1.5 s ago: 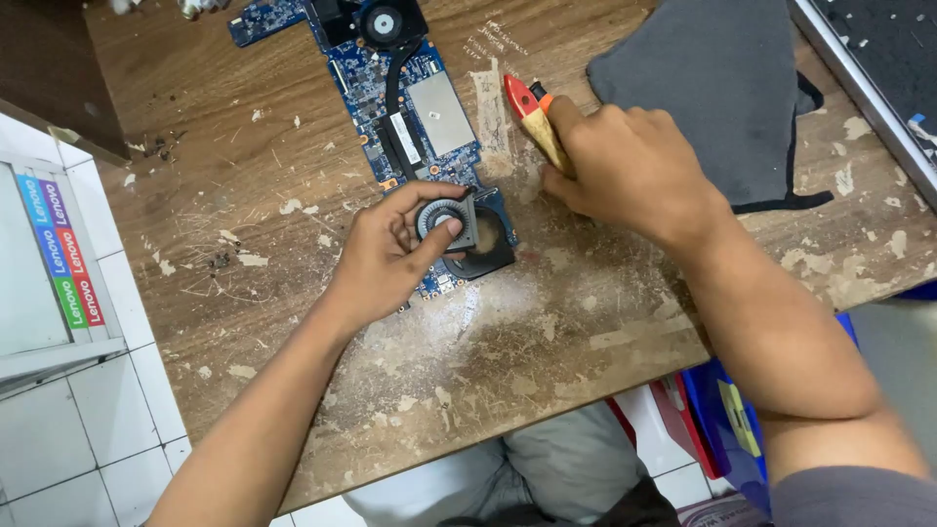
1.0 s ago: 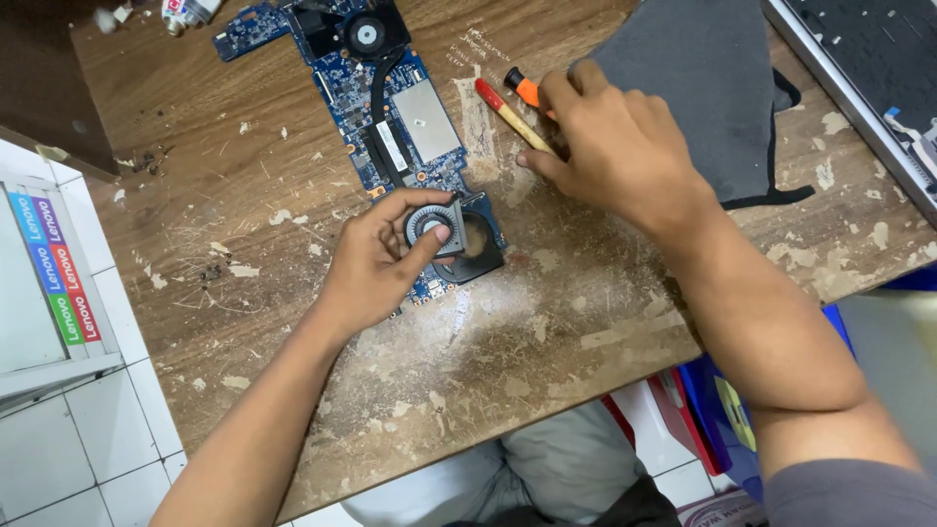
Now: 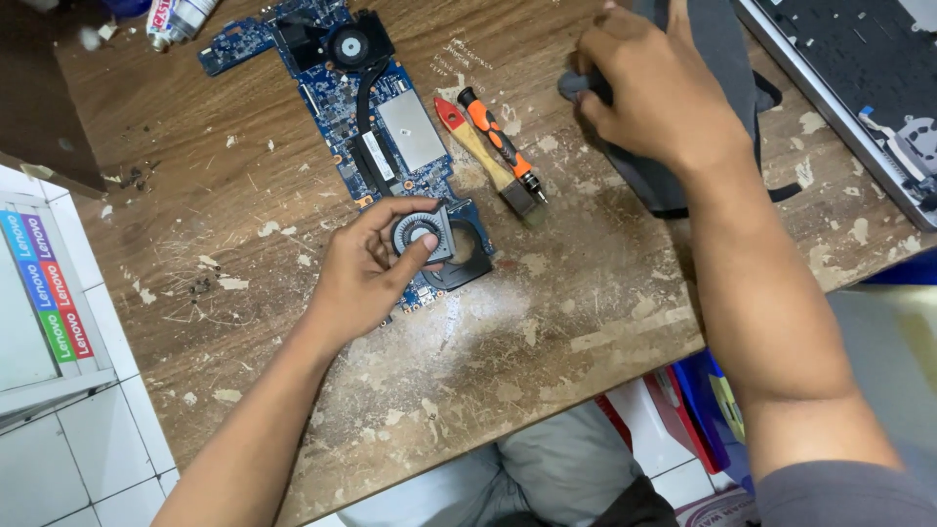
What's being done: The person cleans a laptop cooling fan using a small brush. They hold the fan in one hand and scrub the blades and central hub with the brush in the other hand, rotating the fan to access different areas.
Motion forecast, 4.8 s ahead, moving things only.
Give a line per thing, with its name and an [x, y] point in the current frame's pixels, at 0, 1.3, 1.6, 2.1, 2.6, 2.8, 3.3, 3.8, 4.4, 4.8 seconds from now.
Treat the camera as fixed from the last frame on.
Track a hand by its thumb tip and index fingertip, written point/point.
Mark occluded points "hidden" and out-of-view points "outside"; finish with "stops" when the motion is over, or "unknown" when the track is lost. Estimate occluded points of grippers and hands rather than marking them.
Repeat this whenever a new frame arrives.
small laptop cooling fan: [420, 237] [410, 231] [457, 259] [462, 261] [447, 260] [450, 256] [453, 259] [446, 262] [451, 263] [458, 262]
gray cloth with black trim: [710, 88] [579, 210] [568, 204] [555, 198] [547, 195] [548, 190] [546, 201] [541, 210] [549, 212] [555, 214]
left hand: [434, 246]/[437, 208] [423, 240]/[407, 195] [477, 298]/[464, 231] [482, 298]/[471, 230] [443, 289]/[454, 231] [437, 284]/[455, 229] [428, 274]/[452, 227] [430, 277]/[458, 235] [429, 269]/[458, 229] [438, 271]/[468, 231]
right hand: [592, 97]/[591, 75] [515, 251]/[516, 237] [501, 242]/[488, 228] [481, 250]/[468, 247] [471, 271]/[457, 270] [481, 253]/[462, 259] [479, 253]/[468, 260] [473, 262]/[463, 264] [473, 272]/[466, 264] [501, 258]/[485, 267]

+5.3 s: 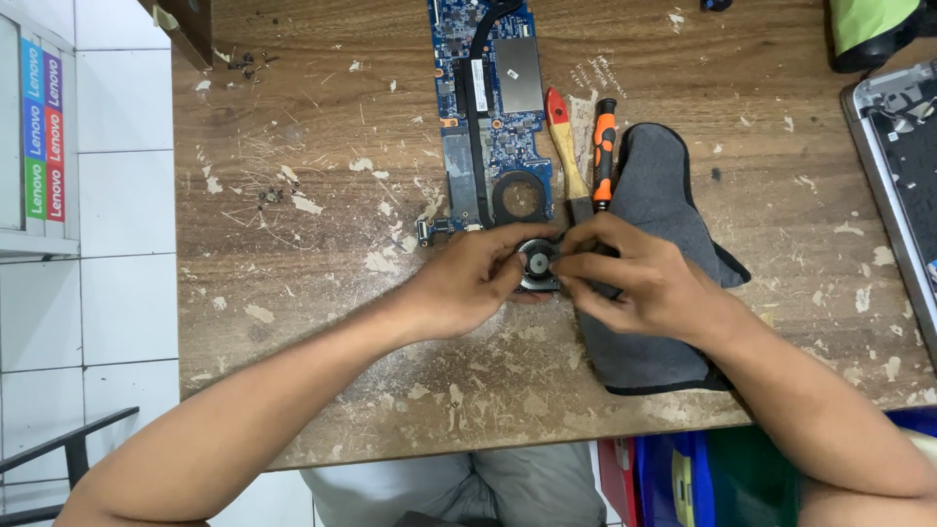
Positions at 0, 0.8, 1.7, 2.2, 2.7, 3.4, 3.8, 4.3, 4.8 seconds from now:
right hand: [566, 270]/[552, 277] [548, 270]/[545, 264] [549, 274]/[539, 259] [551, 275]/[543, 262] [544, 276]/[538, 264] [549, 268]/[549, 257] [541, 282]/[545, 271] stops

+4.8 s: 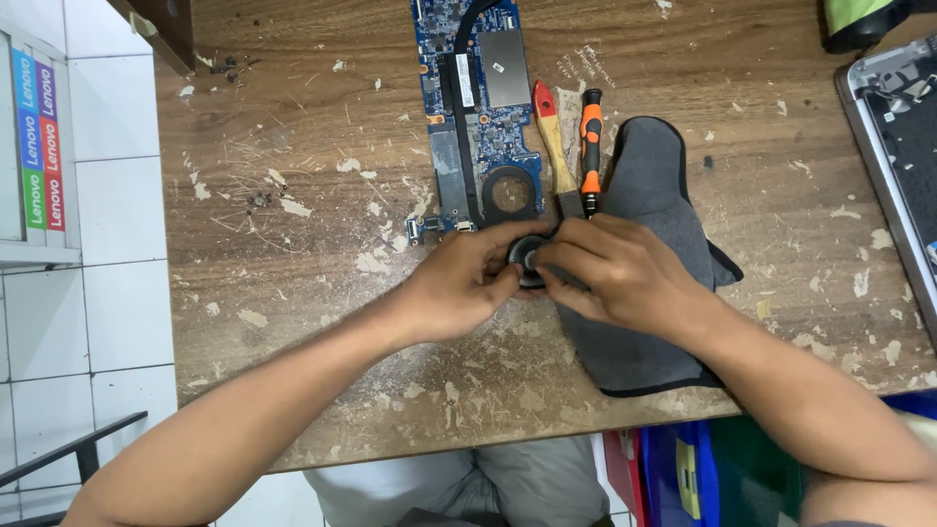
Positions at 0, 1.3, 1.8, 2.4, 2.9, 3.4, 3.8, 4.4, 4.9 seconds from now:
right hand: [536, 272]/[540, 261] [537, 272]/[542, 266] [547, 254]/[550, 247] [546, 275]/[551, 271] [551, 252]/[560, 242] [552, 255]/[546, 245] [550, 257]/[555, 250] [544, 275]/[550, 268] [542, 275]/[553, 267]

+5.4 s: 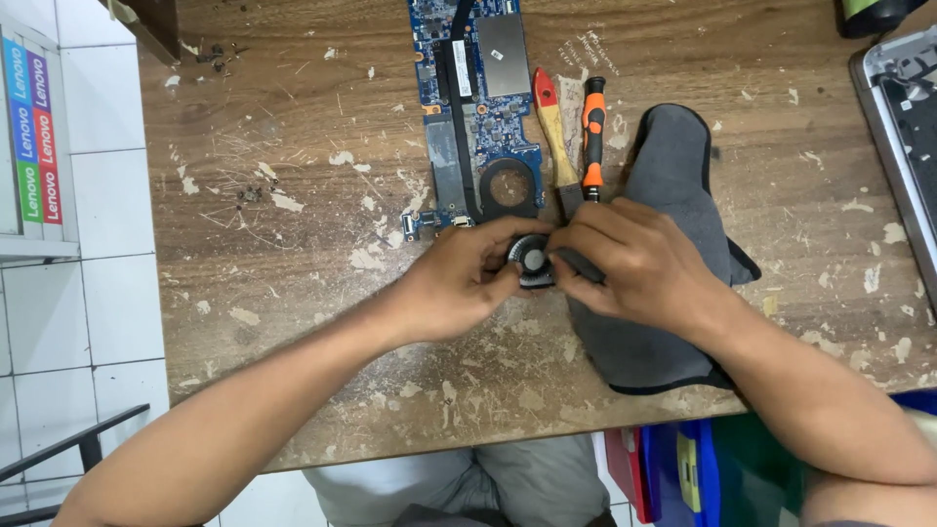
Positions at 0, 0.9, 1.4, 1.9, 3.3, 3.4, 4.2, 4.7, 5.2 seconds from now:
gray cloth with black trim: [666, 243] [663, 246] [655, 251] [655, 251] [650, 255] [657, 251] [652, 256] [654, 252] [663, 245]
left hand: [506, 281]/[541, 236] [515, 280]/[547, 233] [510, 262]/[546, 237] [512, 265]/[544, 253] [522, 260]/[552, 240] [519, 262]/[549, 245] [517, 279]/[553, 241] [514, 274]/[547, 243] [522, 257]/[549, 241]
right hand: [548, 257]/[556, 248] [547, 261]/[554, 254] [539, 277]/[546, 268] [537, 275]/[545, 268] [533, 279]/[542, 270] [537, 270]/[548, 261] [534, 286]/[541, 278] [537, 270]/[542, 259] [550, 254]/[554, 243]

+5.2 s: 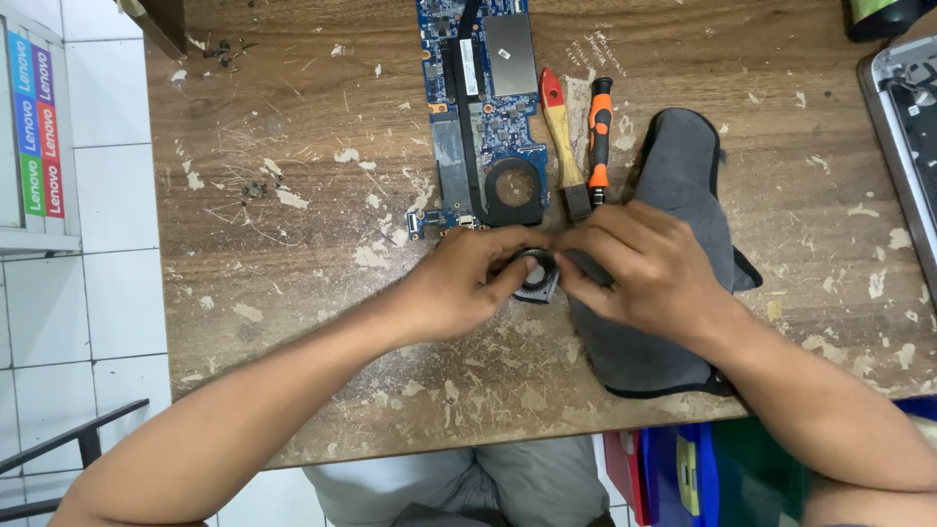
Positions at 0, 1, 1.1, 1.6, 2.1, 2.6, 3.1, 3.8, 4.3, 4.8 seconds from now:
gray cloth with black trim: [669, 247] [668, 250] [657, 254] [656, 257] [659, 251] [660, 253] [657, 256] [662, 252] [656, 259] [657, 262]
left hand: [527, 257]/[554, 241] [527, 254]/[554, 240] [526, 254]/[555, 238] [528, 267]/[561, 237] [523, 279]/[559, 234] [514, 284]/[556, 236] [515, 283]/[559, 232] [518, 281]/[558, 230] stops
right hand: [555, 254]/[559, 243] [555, 253]/[559, 244] [541, 282]/[545, 271] [540, 288]/[543, 280] [544, 277]/[544, 267] [542, 273]/[541, 264] [537, 276]/[539, 266] [548, 253]/[550, 248] [535, 274]/[539, 270] [537, 272]/[545, 268]

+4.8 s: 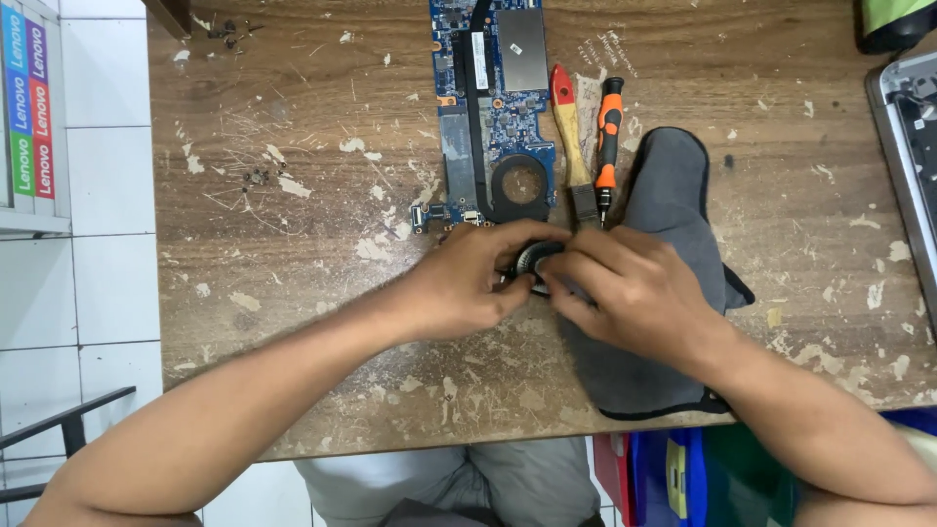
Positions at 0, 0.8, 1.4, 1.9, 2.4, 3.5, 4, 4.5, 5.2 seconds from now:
gray cloth with black trim: [662, 265] [666, 256] [699, 231] [684, 242] [679, 247] [678, 252] [672, 255] [675, 254] [666, 257]
left hand: [528, 279]/[569, 232] [525, 276]/[563, 231] [526, 284]/[561, 240] [532, 282]/[554, 232] [533, 272]/[551, 224] [533, 276]/[553, 230] [534, 275]/[553, 226] stops
right hand: [541, 271]/[549, 267] [552, 258]/[559, 256] [616, 226]/[624, 223] [571, 247]/[580, 244] [560, 261]/[567, 263] [555, 282]/[576, 292] [554, 286]/[571, 292] [554, 280]/[571, 284] [558, 287]/[562, 283]

